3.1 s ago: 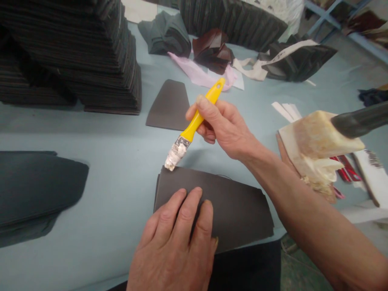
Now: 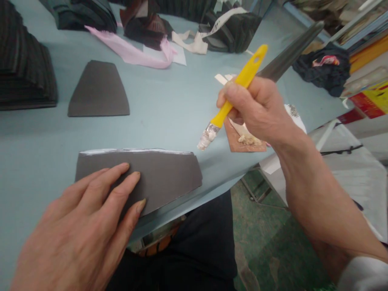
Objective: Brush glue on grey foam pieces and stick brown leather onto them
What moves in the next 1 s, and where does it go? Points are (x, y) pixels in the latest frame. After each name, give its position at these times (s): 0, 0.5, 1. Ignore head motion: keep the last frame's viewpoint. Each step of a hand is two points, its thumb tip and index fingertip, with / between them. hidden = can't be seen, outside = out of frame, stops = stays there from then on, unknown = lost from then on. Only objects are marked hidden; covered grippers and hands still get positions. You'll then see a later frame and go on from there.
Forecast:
yellow-handled glue brush: (232, 99) (171, 193) (30, 238)
left hand: (121, 215)/(146, 173) (105, 200)/(134, 188) (101, 200)/(123, 176)
right hand: (217, 84)/(219, 112) (161, 173)/(162, 182) unknown

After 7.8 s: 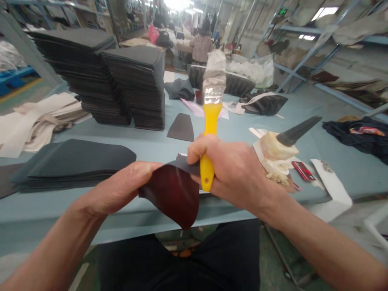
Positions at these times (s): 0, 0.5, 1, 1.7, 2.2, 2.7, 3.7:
yellow-handled glue brush: (212, 121) (245, 137) (241, 122) (249, 110) (258, 162) (257, 167) (252, 171)
brown leather piece: (174, 190) (195, 168) (197, 146) (201, 139) (215, 168) (213, 168) (210, 173)
left hand: (144, 173)/(163, 186) (165, 170)/(166, 164) (148, 151)/(167, 152) (191, 166)/(183, 161) (184, 169)/(175, 174) (175, 160)/(172, 171) (190, 173)/(174, 173)
right hand: (195, 160)/(190, 165) (219, 147)/(233, 143) (212, 121)/(221, 121) (222, 111)/(225, 112) (241, 160)/(251, 161) (240, 164)/(250, 167) (237, 170)/(244, 169)

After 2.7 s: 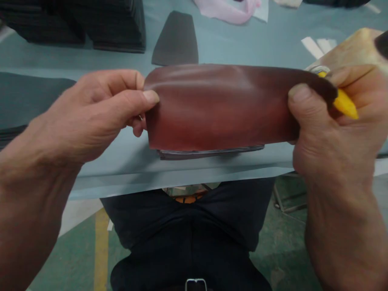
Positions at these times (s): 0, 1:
yellow-handled glue brush: (337, 95) (308, 110)
brown leather piece: (226, 107) (218, 118)
left hand: (150, 96)/(146, 116) (179, 120)/(157, 121)
right hand: (287, 95)/(309, 100) (274, 110)/(285, 110)

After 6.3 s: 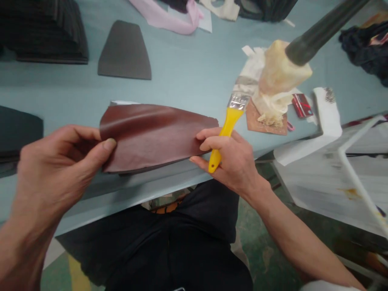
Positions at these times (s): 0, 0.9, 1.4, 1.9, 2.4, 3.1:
yellow-handled glue brush: (233, 116) (229, 126) (228, 126) (170, 104) (200, 111) (203, 112)
brown leather piece: (159, 137) (155, 129) (161, 132) stops
left hand: (113, 142)/(105, 143) (183, 172)/(189, 146) (154, 144)/(142, 111) (148, 142)/(145, 113) (151, 141)/(142, 112) (180, 140)/(182, 114)
right hand: (192, 155)/(202, 151) (191, 156)/(198, 155) (193, 155)/(202, 153) (150, 126)/(142, 121) (179, 130)/(176, 123) (189, 137)/(178, 125)

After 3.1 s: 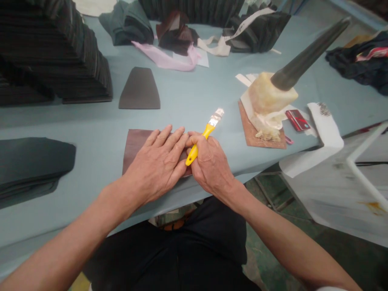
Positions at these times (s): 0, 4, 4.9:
yellow-handled glue brush: (206, 135) (229, 128) (230, 112)
left hand: (186, 160)/(187, 136) (133, 144)/(119, 125) (191, 166)/(180, 135)
right hand: (194, 156)/(185, 147) (210, 128)/(218, 128) (210, 114)/(219, 107)

